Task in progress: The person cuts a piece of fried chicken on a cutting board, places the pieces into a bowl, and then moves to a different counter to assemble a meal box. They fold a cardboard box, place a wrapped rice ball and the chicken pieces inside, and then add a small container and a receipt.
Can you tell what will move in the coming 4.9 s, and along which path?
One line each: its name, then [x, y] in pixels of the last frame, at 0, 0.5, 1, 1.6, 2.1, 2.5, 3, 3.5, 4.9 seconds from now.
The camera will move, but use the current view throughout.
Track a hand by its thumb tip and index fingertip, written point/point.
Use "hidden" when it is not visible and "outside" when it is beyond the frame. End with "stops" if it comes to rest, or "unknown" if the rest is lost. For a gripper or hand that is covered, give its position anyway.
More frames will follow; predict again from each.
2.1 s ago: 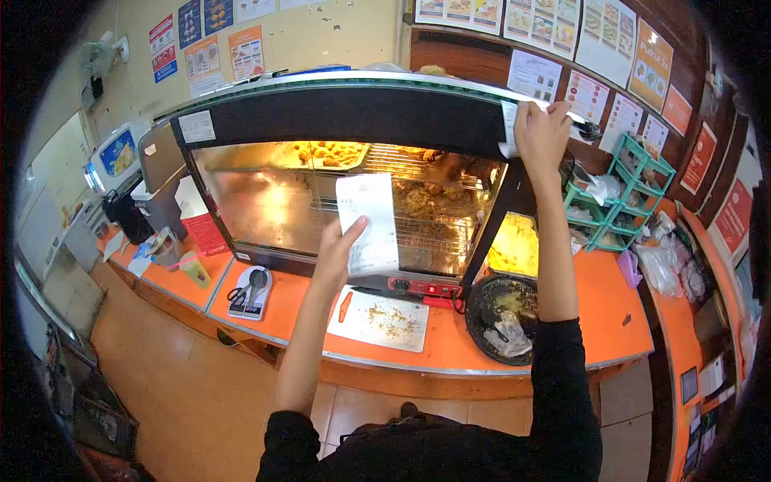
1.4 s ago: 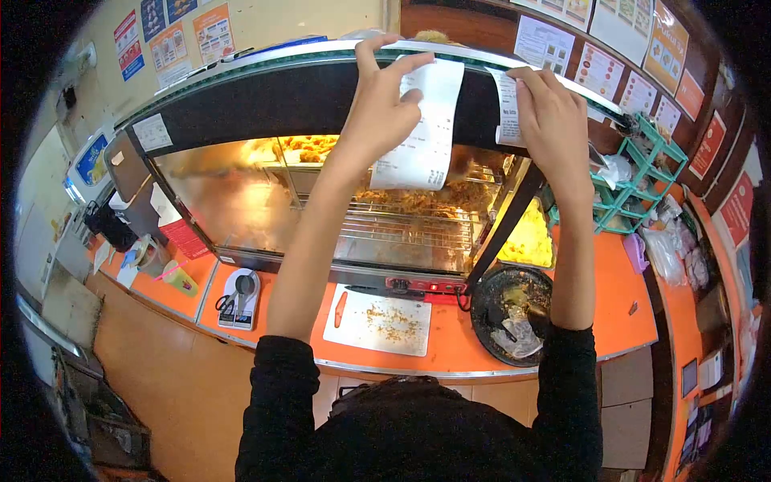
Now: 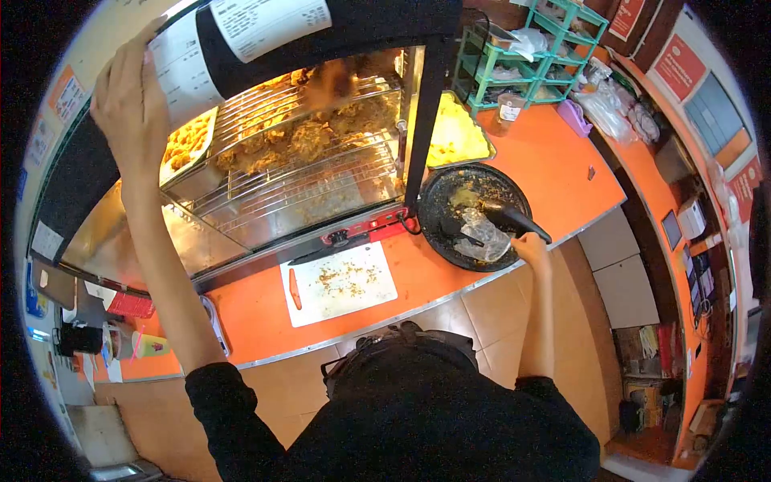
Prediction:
sliding glass warmer door with red handle: [307, 163] [307, 163] [307, 163] [307, 163] [307, 163] [294, 168] [281, 160] [233, 195] [186, 216]
left hand: [153, 55]/[168, 22] [471, 251]/[460, 253] [504, 266]/[496, 268] [526, 293]/[516, 297] [511, 298]/[502, 299] [436, 171]/[432, 158] [406, 151]/[408, 135] [318, 169]/[311, 159] [240, 245]/[233, 248]
right hand: [510, 236]/[517, 250] [512, 221]/[503, 230] [494, 241]/[487, 236] [504, 211]/[491, 204] [493, 220]/[495, 227] [493, 232]/[495, 235] [492, 224]/[495, 218] [484, 223]/[481, 221] [256, 81]/[269, 54]

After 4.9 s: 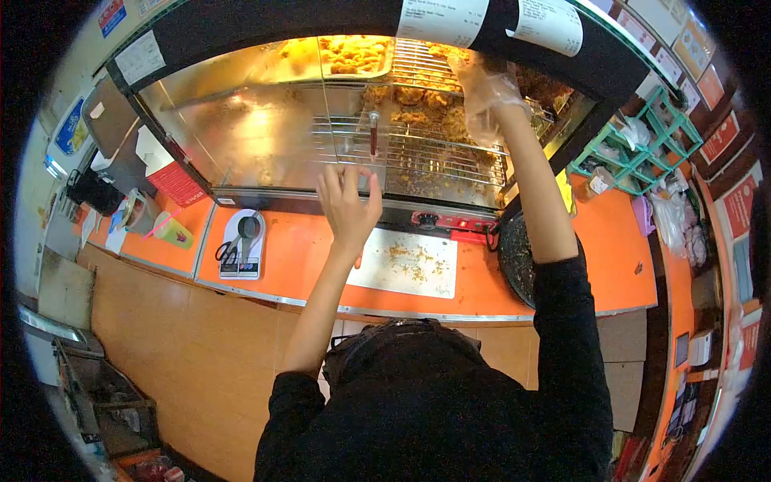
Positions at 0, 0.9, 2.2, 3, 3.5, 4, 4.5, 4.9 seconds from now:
red-handled knife: [440, 234] [440, 234] [400, 271] [385, 279] [377, 281] [401, 278] [416, 278] [449, 269]
fried chicken fillet: [461, 60] [403, 260] [395, 274] stops
left hand: [371, 176]/[364, 175] [357, 256]/[347, 245] [394, 247]/[396, 247] [380, 249]/[387, 246] [370, 246]/[378, 242] [395, 249]/[402, 246] [406, 248]/[412, 244] [348, 250]/[350, 235]
right hand: [454, 50]/[471, 36] [415, 270]/[410, 248] [409, 290]/[413, 317] [391, 293]/[395, 320] [378, 299]/[391, 313] [411, 290]/[418, 317] [424, 290]/[435, 316] [453, 290]/[472, 294]

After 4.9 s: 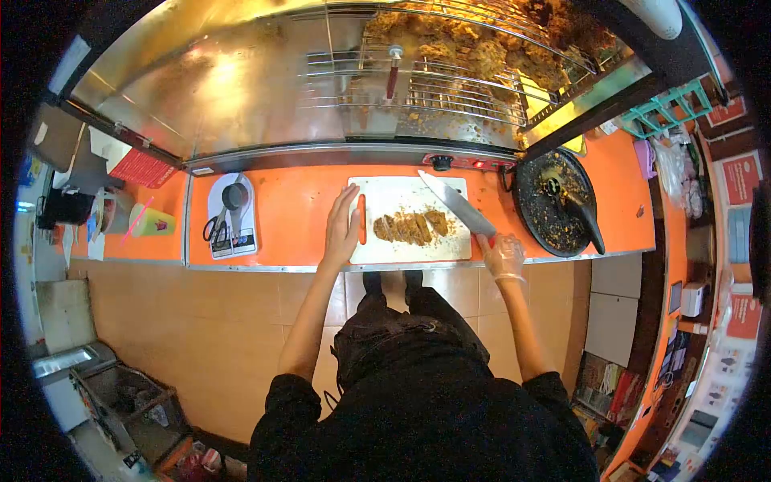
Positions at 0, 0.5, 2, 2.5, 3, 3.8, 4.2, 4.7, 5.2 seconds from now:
red-handled knife: [464, 212] [469, 211] [469, 211] [469, 211] [469, 211] [466, 210] [459, 221] [427, 228] [425, 229]
fried chicken fillet: [411, 227] [410, 222] [554, 229] stops
fried chicken fillet: hidden hidden hidden hidden outside [425, 224] stops
left hand: [359, 209]/[359, 189] [323, 249]/[323, 235] [353, 235]/[358, 229] [348, 239]/[353, 234] [333, 263]/[338, 258] [359, 234]/[367, 228] [354, 224]/[361, 216] [406, 198]/[418, 188] [399, 206]/[418, 189]
right hand: [474, 238]/[491, 240] [415, 228]/[416, 210] [551, 221]/[564, 215] [547, 51]/[559, 40] [524, 27]/[546, 15] [501, 240]/[512, 227] [489, 253]/[496, 262] [444, 248]/[451, 277] [442, 250]/[442, 273]

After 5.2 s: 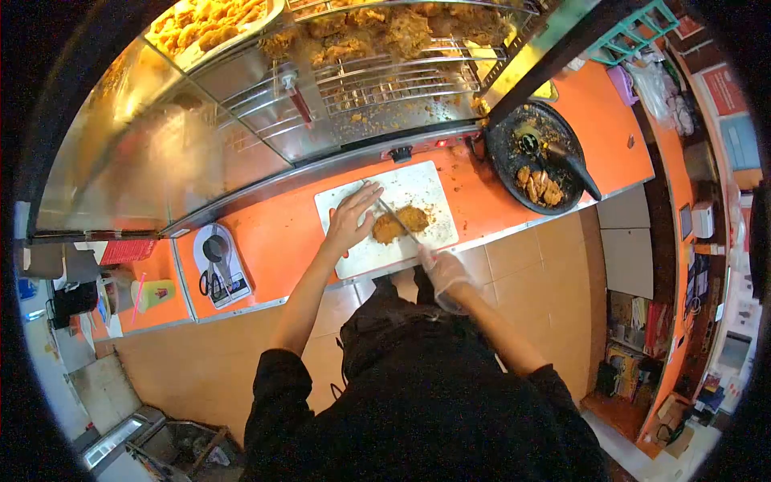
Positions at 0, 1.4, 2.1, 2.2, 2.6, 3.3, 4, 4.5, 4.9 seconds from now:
red-handled knife: [402, 227] [413, 237] [410, 219] [417, 220] [439, 194] [444, 200] stops
fried chicken fillet: [399, 224] [399, 224] [399, 224] [399, 224] [399, 224] [401, 215] [509, 152] stops
small black scoop: [529, 142] [529, 142] [529, 142] [529, 142] [529, 142] [529, 142] [529, 142] [528, 100] hidden
left hand: [368, 213]/[382, 190] [368, 217]/[380, 196] [381, 201]/[388, 183] [380, 203]/[388, 183] [351, 235]/[351, 209] [336, 261]/[338, 249] [345, 259]/[350, 250] [361, 261]/[363, 253] [354, 277]/[356, 270]
right hand: [423, 246]/[432, 266] [427, 257]/[446, 277] [430, 240]/[445, 257] [435, 235]/[451, 257] [454, 221]/[475, 225] [401, 231]/[399, 212] [550, 148]/[548, 147] [547, 105]/[545, 105] [540, 84]/[542, 93]

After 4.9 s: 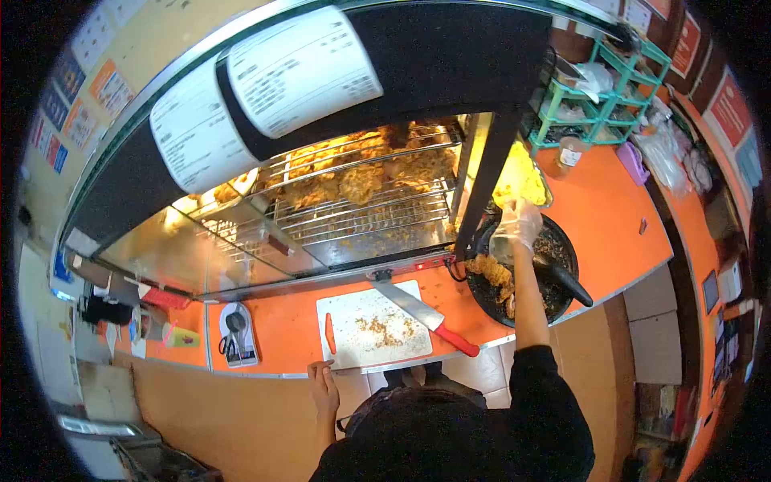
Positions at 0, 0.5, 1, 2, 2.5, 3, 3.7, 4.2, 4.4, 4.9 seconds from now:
red-handled knife: [424, 316] [424, 316] [424, 316] [374, 333] [369, 332] [362, 334] [363, 339] [385, 327] [398, 327] [404, 323]
fried chicken fillet with dark end: hidden [366, 135] [348, 248] [360, 329] stops
left hand: [326, 369]/[332, 365] [315, 352]/[321, 345] [299, 353]/[306, 346] [328, 319]/[330, 302] [340, 315]/[346, 302] [333, 318]/[339, 301] [325, 325]/[332, 306] [347, 313]/[356, 297] [364, 313]/[375, 298] [369, 309]/[377, 294]
right hand: [511, 198]/[516, 206] [360, 147]/[392, 117] [376, 277]/[368, 251] [394, 356]/[414, 366] [370, 343]/[392, 362] [367, 349]/[386, 365] [361, 350]/[387, 373] [386, 341]/[410, 356] [397, 339]/[426, 360] [397, 347]/[420, 349]

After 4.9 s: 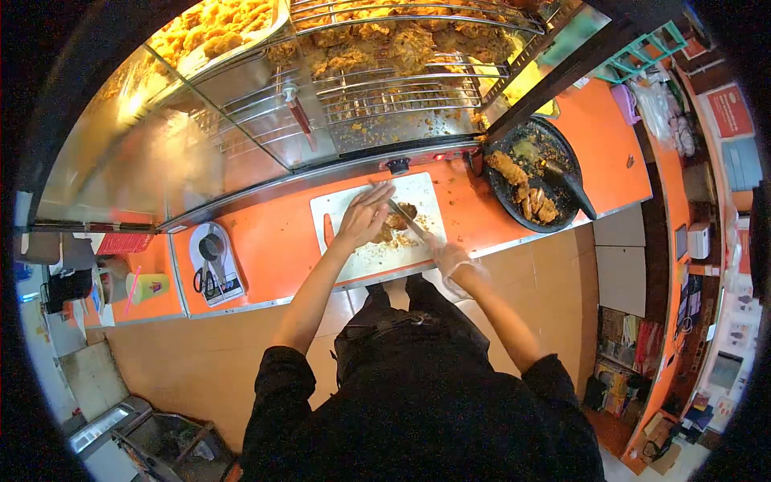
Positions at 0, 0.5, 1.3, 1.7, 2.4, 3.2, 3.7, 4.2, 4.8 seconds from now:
red-handled knife: [411, 223] [434, 207] [440, 218] stops
fried chicken fillet with dark end: [395, 222] [395, 222] [406, 231] [392, 230] [398, 226] [470, 212] [470, 212] [470, 212] [479, 212]
fried chicken fillet: hidden hidden hidden hidden hidden hidden outside [381, 234] [395, 233]
left hand: [385, 206]/[392, 189] [307, 246]/[303, 220] [297, 281]/[298, 264] [315, 264]/[319, 248] [310, 283]/[316, 270] [308, 266]/[318, 253] [286, 284]/[297, 270] [304, 269]/[314, 260] [330, 260]/[338, 253]
right hand: [417, 249]/[434, 251] [455, 225]/[469, 230] [399, 235]/[406, 225] [387, 240]/[390, 223] [389, 237]/[393, 221] [462, 50]/[490, 18] outside [399, 240]/[398, 229] [457, 214]/[471, 196]

